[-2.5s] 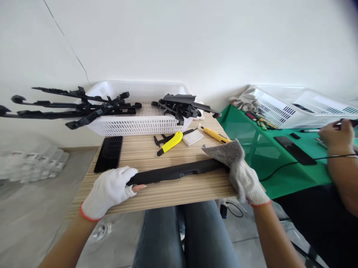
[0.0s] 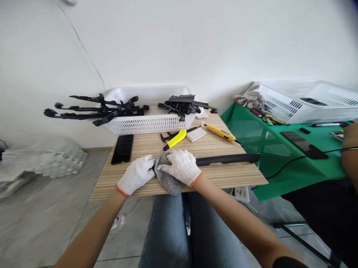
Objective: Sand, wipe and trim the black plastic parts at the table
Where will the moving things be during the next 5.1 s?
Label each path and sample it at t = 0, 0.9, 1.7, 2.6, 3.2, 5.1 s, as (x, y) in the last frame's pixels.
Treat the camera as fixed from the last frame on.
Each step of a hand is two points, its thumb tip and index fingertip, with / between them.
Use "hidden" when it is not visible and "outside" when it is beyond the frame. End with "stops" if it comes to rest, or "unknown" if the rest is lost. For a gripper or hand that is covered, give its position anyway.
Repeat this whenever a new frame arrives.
long black plastic trim part: (202, 161) (200, 160) (189, 161) (188, 162) (189, 160) (182, 154)
gray wiping cloth: (167, 175) (161, 175) (235, 159) (235, 155) (227, 148) (224, 151)
left hand: (152, 167)/(153, 168) (152, 166)/(155, 163) (155, 168)/(151, 170) (149, 170)/(145, 172) (153, 168)/(152, 162) (147, 162)/(145, 159)
right hand: (157, 166)/(168, 163) (150, 166)/(165, 162) (229, 154)/(229, 154) (233, 152)/(235, 142) (235, 147)/(249, 135) (238, 145)/(232, 154)

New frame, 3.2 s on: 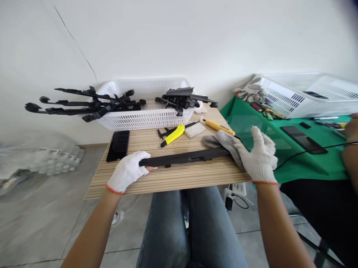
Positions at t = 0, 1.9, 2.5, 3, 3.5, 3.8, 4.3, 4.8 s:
long black plastic trim part: (187, 157) (180, 151) (182, 150) (185, 150) (186, 152) (186, 150) (187, 154) (185, 153)
gray wiping cloth: (227, 144) (224, 147) (220, 143) (229, 147) (227, 148) (234, 147) (229, 151) (227, 151)
left hand: (150, 165)/(150, 159) (144, 159)/(142, 157) (142, 160)/(141, 158) (144, 162)/(139, 164) (144, 164)/(139, 165) (146, 164)/(140, 164) (148, 165)/(141, 164) (149, 164)/(141, 165)
right hand: (235, 143)/(250, 131) (239, 141)/(231, 150) (232, 152)/(226, 146) (237, 151)/(232, 148) (236, 155)/(231, 145) (240, 153)/(236, 151) (238, 156)/(235, 152) (236, 156)/(231, 152)

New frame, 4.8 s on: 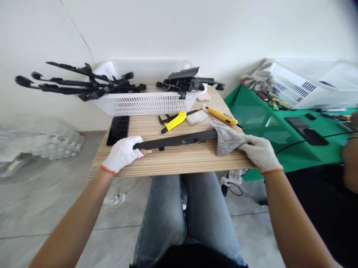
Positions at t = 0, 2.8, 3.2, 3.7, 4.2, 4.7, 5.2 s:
long black plastic trim part: (185, 139) (183, 139) (181, 139) (182, 140) (176, 147) (187, 149) (183, 145)
gray wiping cloth: (227, 138) (229, 115) (207, 139) (157, 147) (194, 148) (189, 152) (187, 143)
left hand: (148, 149)/(140, 149) (141, 148)/(136, 148) (141, 147)/(137, 146) (138, 148)/(136, 146) (147, 151)/(139, 150) (142, 153)/(140, 155) (145, 153)/(139, 154)
right hand: (235, 144)/(231, 140) (247, 123)/(233, 125) (223, 132)/(220, 120) (165, 142)/(164, 134) (203, 139)/(198, 132) (147, 147)/(151, 148) (146, 151)/(144, 141)

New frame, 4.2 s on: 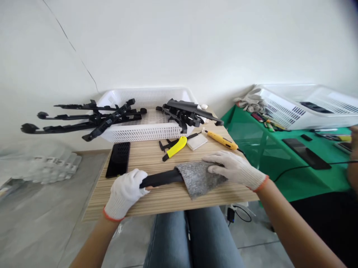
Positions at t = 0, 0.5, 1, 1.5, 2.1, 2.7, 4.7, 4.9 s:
long black plastic trim part: (180, 175) (192, 179) (187, 173) (183, 172) (187, 176) (191, 178) (183, 171) (180, 167)
gray wiping cloth: (199, 177) (195, 185) (192, 175) (210, 169) (209, 178) (216, 182) hidden (209, 162)
left hand: (150, 182)/(142, 181) (145, 185)/(143, 188) (148, 185)/(141, 186) (154, 182)/(145, 181) (153, 182)/(144, 181) (159, 181)/(148, 180) (148, 180)/(139, 180) (146, 177)/(137, 179)
right hand: (207, 168)/(202, 159) (151, 180)/(155, 180) (150, 186)/(148, 174) (178, 181)/(175, 167) (168, 190)/(165, 172) (178, 170)/(179, 166) unknown

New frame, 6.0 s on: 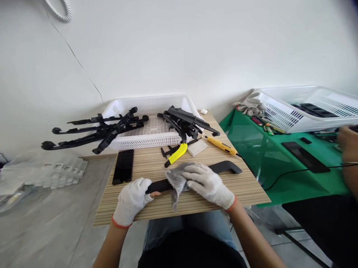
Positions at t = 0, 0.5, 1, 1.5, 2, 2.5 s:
gray wiping cloth: (179, 180) (221, 164) (178, 181) (230, 166) stops
right hand: (188, 183)/(182, 176) (222, 168)/(217, 164) (187, 184)/(183, 175) (236, 175)/(239, 164) (238, 172)/(238, 165) (238, 171)/(235, 166)

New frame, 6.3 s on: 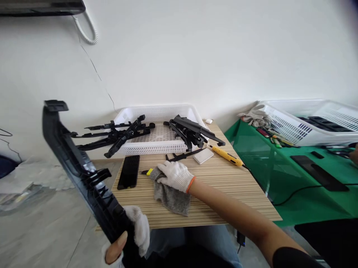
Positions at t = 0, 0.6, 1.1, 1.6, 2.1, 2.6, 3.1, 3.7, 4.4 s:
long black plastic trim part: (92, 190) (145, 184) (150, 188) (151, 188) (157, 182) stops
black caliper: (182, 156) (173, 158) (175, 162) (179, 179) (177, 165) (177, 166) (172, 167) (166, 169) (172, 167)
white sanding block: (203, 156) (203, 156) (212, 160) (208, 164) stops
left hand: (116, 240)/(127, 229) (161, 205)/(163, 201) (162, 202)/(163, 199) (162, 199)/(166, 193) (168, 190)/(173, 191) stops
right hand: (157, 182)/(159, 168) (184, 160)/(181, 159) (183, 160)/(178, 157) (174, 169)/(173, 164) (173, 171)/(179, 176) (178, 185)/(174, 179) (169, 179)/(170, 176) (166, 183)/(171, 191) (171, 194)/(166, 186)

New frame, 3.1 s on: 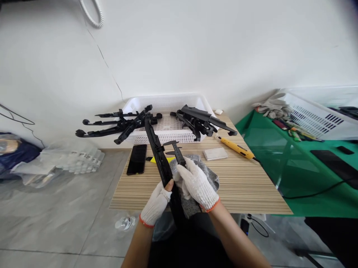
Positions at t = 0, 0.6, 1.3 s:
right hand: (176, 166)/(176, 164) (172, 169)/(178, 177) (177, 180)/(173, 173)

